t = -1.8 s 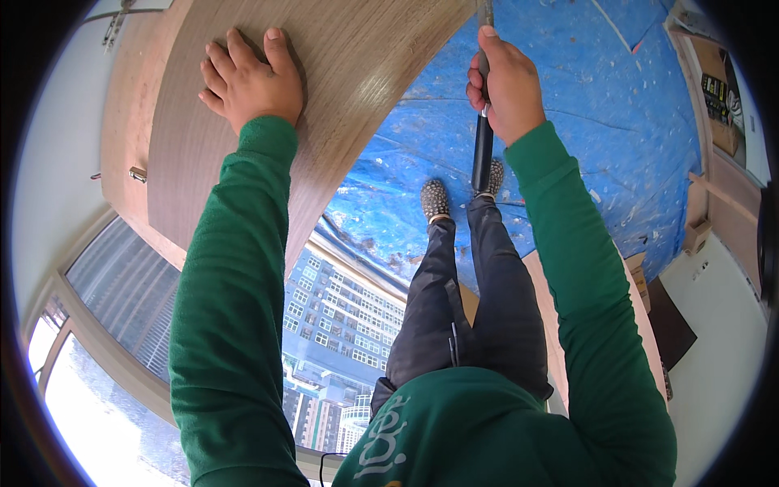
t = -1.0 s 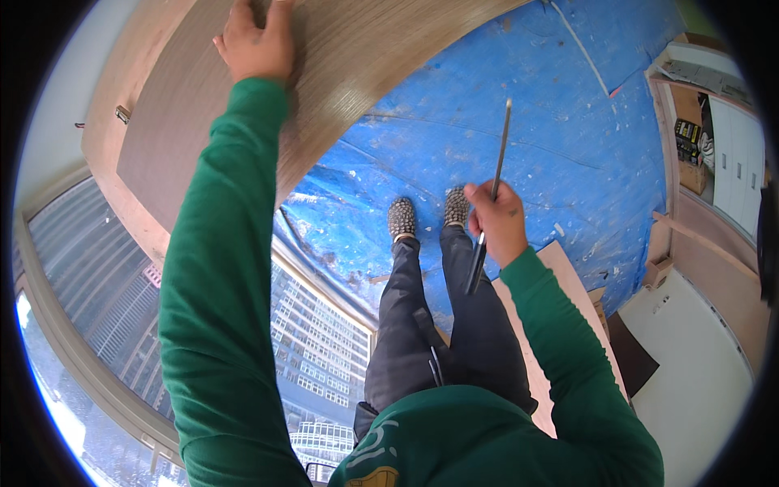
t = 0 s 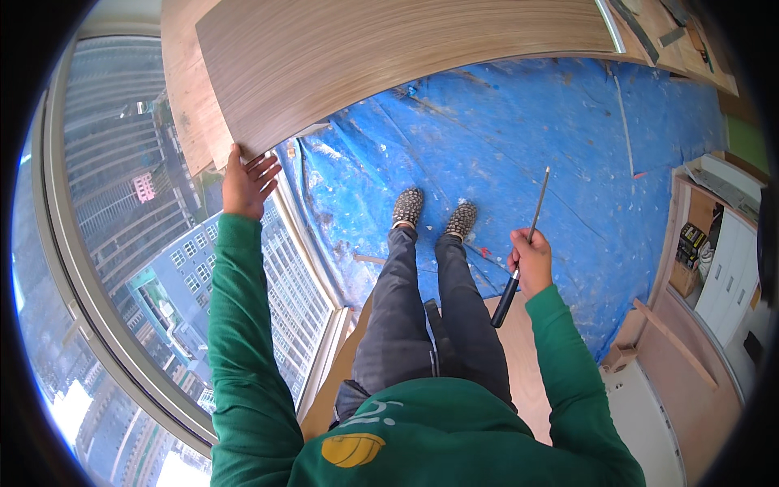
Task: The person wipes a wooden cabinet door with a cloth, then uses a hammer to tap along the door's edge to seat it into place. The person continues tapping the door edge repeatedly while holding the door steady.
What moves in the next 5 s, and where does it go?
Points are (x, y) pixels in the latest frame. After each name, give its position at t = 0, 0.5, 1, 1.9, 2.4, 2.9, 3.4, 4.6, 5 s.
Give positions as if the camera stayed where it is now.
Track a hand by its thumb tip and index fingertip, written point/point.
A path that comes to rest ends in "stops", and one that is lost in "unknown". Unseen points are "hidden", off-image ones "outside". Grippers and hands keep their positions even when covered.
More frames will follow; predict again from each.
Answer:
metal file with black handle: (527, 246) (532, 244) (504, 173) (434, 168) (466, 136) (495, 103) (515, 89) (488, 114) (474, 138)
wood-grain cabinet door: (365, 43) (374, 54) (388, 54) (382, 68) (392, 66) (393, 63) (394, 61) hidden (383, 49)
left hand: (237, 147)/(259, 156) (257, 169)/(287, 168) (328, 154)/(321, 158) (348, 21)/outside (348, 25)/outside unknown
right hand: (515, 231)/(515, 237) (527, 227)/(518, 236) (505, 176)/(494, 181) (441, 152)/(436, 176) (469, 130)/(462, 154) (486, 114)/(476, 139) (507, 96)/(492, 117) (460, 99)/(473, 117) (474, 138)/(457, 154)

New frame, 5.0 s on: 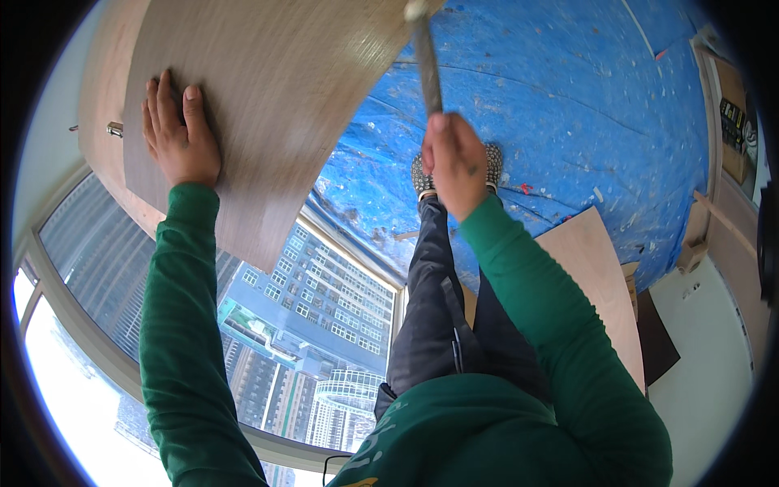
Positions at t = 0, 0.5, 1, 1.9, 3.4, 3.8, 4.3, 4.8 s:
metal file with black handle: (436, 112) (423, 88) (397, 129) (397, 140) (394, 202) (385, 199) (383, 181) (369, 162)
wood-grain cabinet door: (268, 67) (271, 65) (270, 77) hidden (276, 104) (274, 121) (272, 118) (270, 115)
right hand: (434, 116)/(426, 141) (424, 95)/(422, 126) (395, 123)/(402, 153) (396, 138)/(409, 168) (403, 215)/(394, 189) (398, 211)/(381, 186) (390, 195)/(381, 165) (376, 167)/(369, 128)

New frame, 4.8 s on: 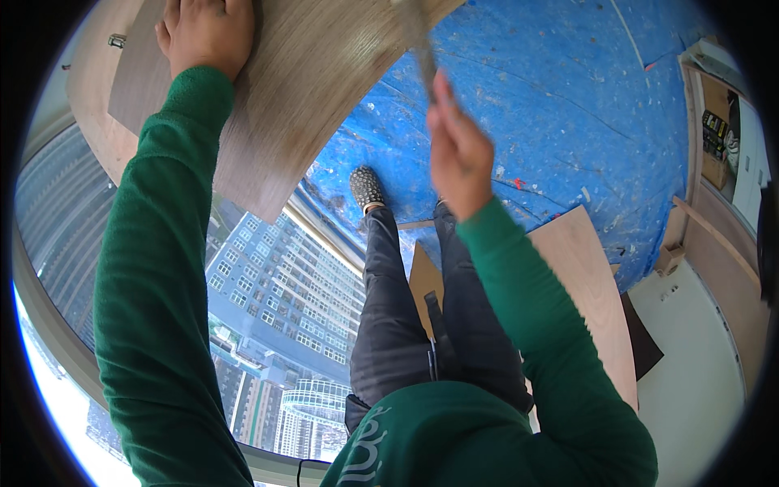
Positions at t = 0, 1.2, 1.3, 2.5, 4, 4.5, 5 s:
metal file with black handle: (432, 85) (433, 95) (441, 74) (445, 162) (384, 176) (395, 162) (399, 102)
right hand: (436, 94)/(443, 47) (439, 87)/(445, 37) (446, 79)/(453, 32) (437, 178)/(434, 176) (377, 156)/(392, 185) (389, 141)/(402, 169) (394, 129)/(407, 158)

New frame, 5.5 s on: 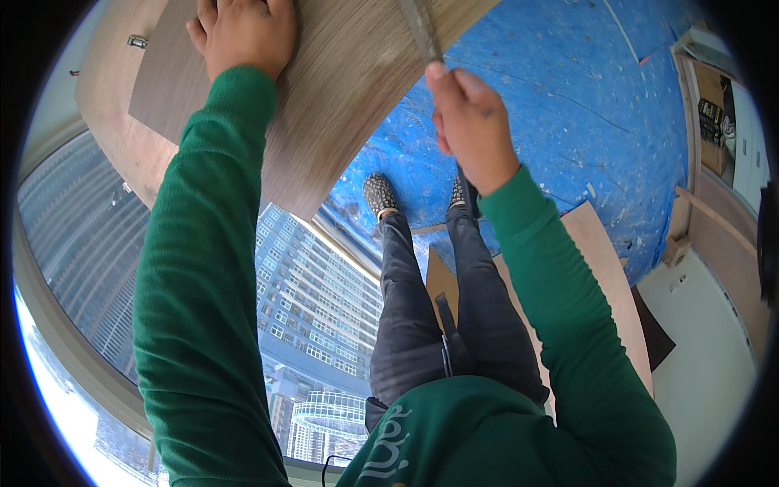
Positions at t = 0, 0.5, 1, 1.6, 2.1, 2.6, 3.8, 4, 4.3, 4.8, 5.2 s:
metal file with black handle: (438, 75) (435, 85) (423, 132) (452, 70) (422, 91) (498, 181) (457, 92) (450, 88) (463, 77) (465, 88) (485, 111)
wood-grain cabinet door: (323, 55) (324, 55) (325, 56) (327, 55) (328, 50) (313, 59) (234, 115) (230, 121) (260, 124) (260, 111) (260, 110)
right hand: (433, 97)/(442, 132) (428, 99)/(428, 137) (423, 112)/(425, 148) (438, 89)/(435, 128) (412, 100)/(414, 134) (497, 181)/(489, 205) (448, 93)/(453, 114) (431, 84)/(440, 98) (434, 77)/(445, 81) (438, 92)/(447, 97) (461, 114)/(466, 119)

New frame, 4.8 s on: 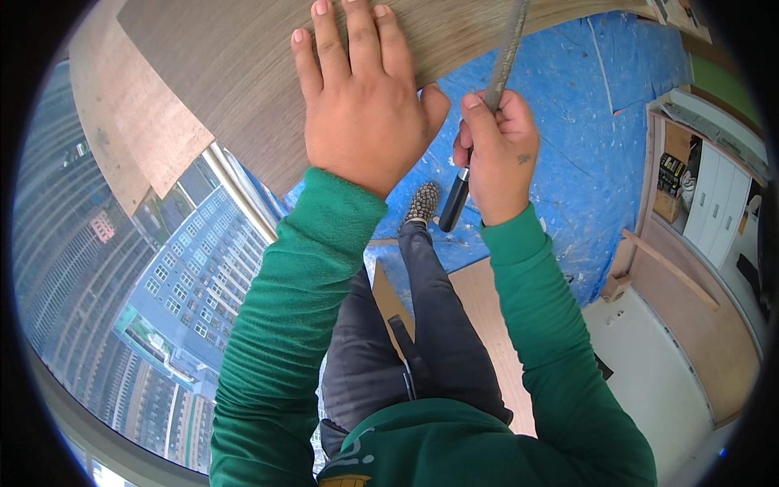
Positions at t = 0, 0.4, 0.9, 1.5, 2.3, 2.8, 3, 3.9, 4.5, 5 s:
metal file with black handle: (492, 100) (503, 127) (507, 139) (493, 228) outside hidden hidden hidden hidden hidden
wood-grain cabinet door: (274, 55) (277, 53) (308, 41) (382, 14) outside outside outside hidden hidden hidden
left hand: (425, 80)/(383, 9) (435, 73)/outside (435, 68)/(434, 9) outside outside outside outside (630, 75)/(612, 63) (684, 52)/(677, 55) outside/(659, 3)
right hand: (468, 96)/(472, 103) (480, 124)/(481, 130) (486, 137)/(486, 145) (480, 222)/(478, 223) outside unknown

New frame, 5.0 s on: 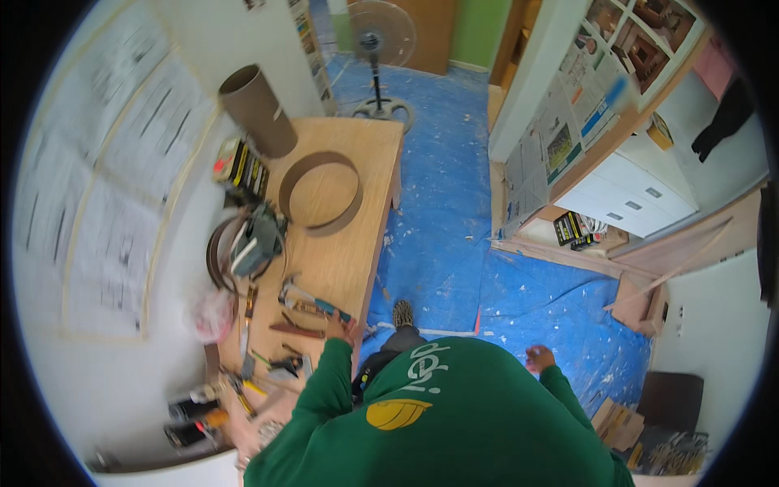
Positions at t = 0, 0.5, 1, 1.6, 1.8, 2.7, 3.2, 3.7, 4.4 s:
claw hammer with blue handle: (314, 303) (300, 292) (340, 182) (383, 112) (375, 122) (411, 109) (433, 101) (463, 133) (474, 175)
left hand: (333, 309)/(342, 312) (300, 284)/(304, 290) (354, 189)/(357, 199) (385, 125)/(378, 132) (382, 134)/(376, 143) (431, 112)/(429, 122) (440, 113)/(439, 122) (473, 144)/(478, 155) (478, 171)/(487, 179)
right hand: (525, 351)/(527, 349) (517, 317)/(520, 326) (507, 203)/(512, 209) (503, 133)/(505, 139) (498, 124)/(501, 130) (470, 71)/(473, 74) (473, 74)/(475, 76) (461, 66)/(458, 69) (430, 81)/(426, 84)

